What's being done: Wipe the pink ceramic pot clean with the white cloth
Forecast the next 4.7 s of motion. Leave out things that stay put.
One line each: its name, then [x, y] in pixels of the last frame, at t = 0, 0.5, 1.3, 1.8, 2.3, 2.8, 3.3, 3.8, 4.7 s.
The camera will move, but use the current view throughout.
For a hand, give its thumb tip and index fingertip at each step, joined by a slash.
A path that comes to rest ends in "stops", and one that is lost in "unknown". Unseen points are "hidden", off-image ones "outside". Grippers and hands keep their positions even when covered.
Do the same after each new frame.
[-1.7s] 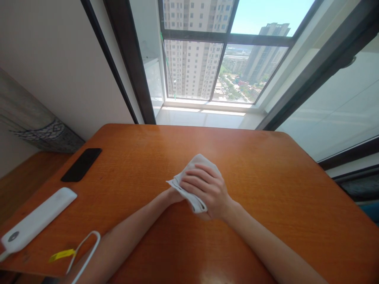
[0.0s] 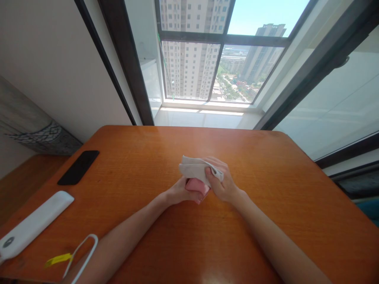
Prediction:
pink ceramic pot: [198, 187] [198, 183] [195, 189] [201, 181] [200, 179] hidden hidden hidden [201, 182]
white cloth: [198, 169] [200, 164] [192, 174] [202, 159] [213, 154] [195, 179] [193, 185] [194, 174] [200, 161]
left hand: [205, 198]/[203, 190] [204, 194]/[204, 179] [205, 196]/[200, 186] [206, 197]/[205, 171] [205, 193]/[204, 168] [203, 188]/[202, 180] [197, 186]/[196, 177] unknown
right hand: [205, 170]/[196, 172] [206, 166]/[194, 167] [195, 181]/[186, 179] [213, 158]/[206, 162] [218, 156]/[207, 153] [191, 202]/[177, 182] [179, 211]/[171, 190] [189, 178]/[183, 176] [207, 154]/[198, 161]

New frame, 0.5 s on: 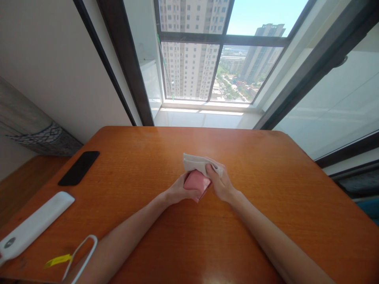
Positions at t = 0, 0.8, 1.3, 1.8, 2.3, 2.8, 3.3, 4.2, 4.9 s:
white cloth: [200, 164] [191, 174] [201, 159] [212, 154] [194, 179] [192, 185] [193, 174] [200, 161] [196, 162]
left hand: [203, 194]/[203, 179] [204, 196]/[199, 186] [205, 196]/[205, 171] [204, 193]/[204, 168] [203, 188]/[201, 179] [196, 185]/[196, 176] unknown
right hand: [205, 166]/[193, 166] [194, 181]/[186, 179] [212, 158]/[206, 162] [217, 155]/[206, 153] [190, 201]/[177, 181] [179, 211]/[171, 190] [188, 178]/[183, 175] [207, 154]/[197, 161] [205, 161]/[192, 170]

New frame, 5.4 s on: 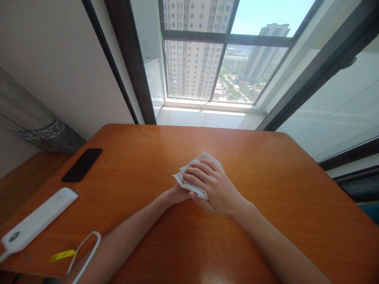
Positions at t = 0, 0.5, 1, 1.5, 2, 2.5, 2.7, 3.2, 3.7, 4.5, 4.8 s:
pink ceramic pot: [203, 180] [203, 179] [203, 184] [202, 182] [199, 195] [201, 186] [203, 180] [201, 195] [201, 186] [200, 189] [200, 190]
white cloth: [195, 176] [208, 160] [211, 167] [206, 163] [196, 176] [199, 171] [206, 160] [197, 176] [198, 171] [190, 184] [196, 174]
left hand: [208, 186]/[206, 173] [207, 193]/[208, 171] [208, 197]/[209, 181] [208, 192]/[207, 181] [206, 191]/[200, 186] [209, 192]/[205, 187] [208, 191]/[208, 174] [204, 188]/[201, 181] [209, 193]/[206, 185] [200, 181]/[196, 180] [210, 195]/[206, 189]
right hand: [188, 194]/[179, 181] [225, 158]/[205, 167] [214, 173]/[201, 173] [220, 158]/[202, 165] [199, 187]/[188, 179] [211, 165]/[197, 171] [219, 154]/[208, 164] [200, 180]/[189, 179] [211, 164]/[198, 172] [182, 202]/[177, 193] [206, 170]/[194, 175]

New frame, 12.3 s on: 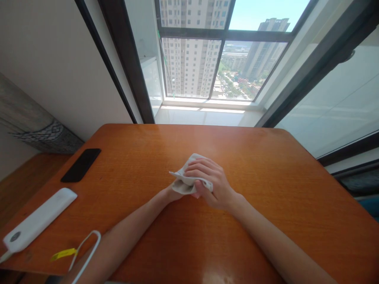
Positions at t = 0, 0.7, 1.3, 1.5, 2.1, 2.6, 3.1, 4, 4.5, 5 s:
pink ceramic pot: [197, 193] [199, 177] [197, 186] [197, 189] [201, 184] [199, 186] hidden hidden [200, 177] [198, 180]
white cloth: [189, 177] [203, 156] [185, 183] [193, 172] [205, 164] [197, 168] [194, 162] [186, 186] [207, 155] [188, 181]
left hand: [197, 177]/[200, 175] [202, 186]/[203, 166] [191, 193]/[188, 187] [205, 187]/[202, 174] [204, 193]/[204, 172] [206, 192]/[203, 186] unknown
right hand: [193, 184]/[183, 181] [214, 153]/[208, 161] [178, 203]/[173, 192] [200, 169]/[189, 172] [218, 157]/[204, 164] [209, 160]/[198, 165] [207, 159]/[191, 157] [188, 194]/[179, 182] [212, 156]/[201, 159] [186, 196]/[176, 178]

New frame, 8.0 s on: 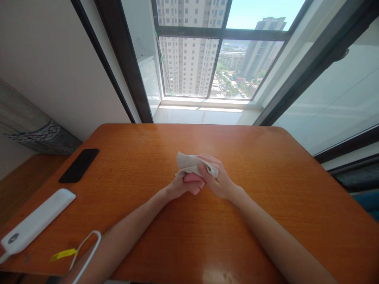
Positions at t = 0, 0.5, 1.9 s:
white cloth: [194, 164] [207, 160] [199, 163]
right hand: [198, 167]/[189, 170] [218, 155]/[208, 163] [207, 167]/[194, 168]

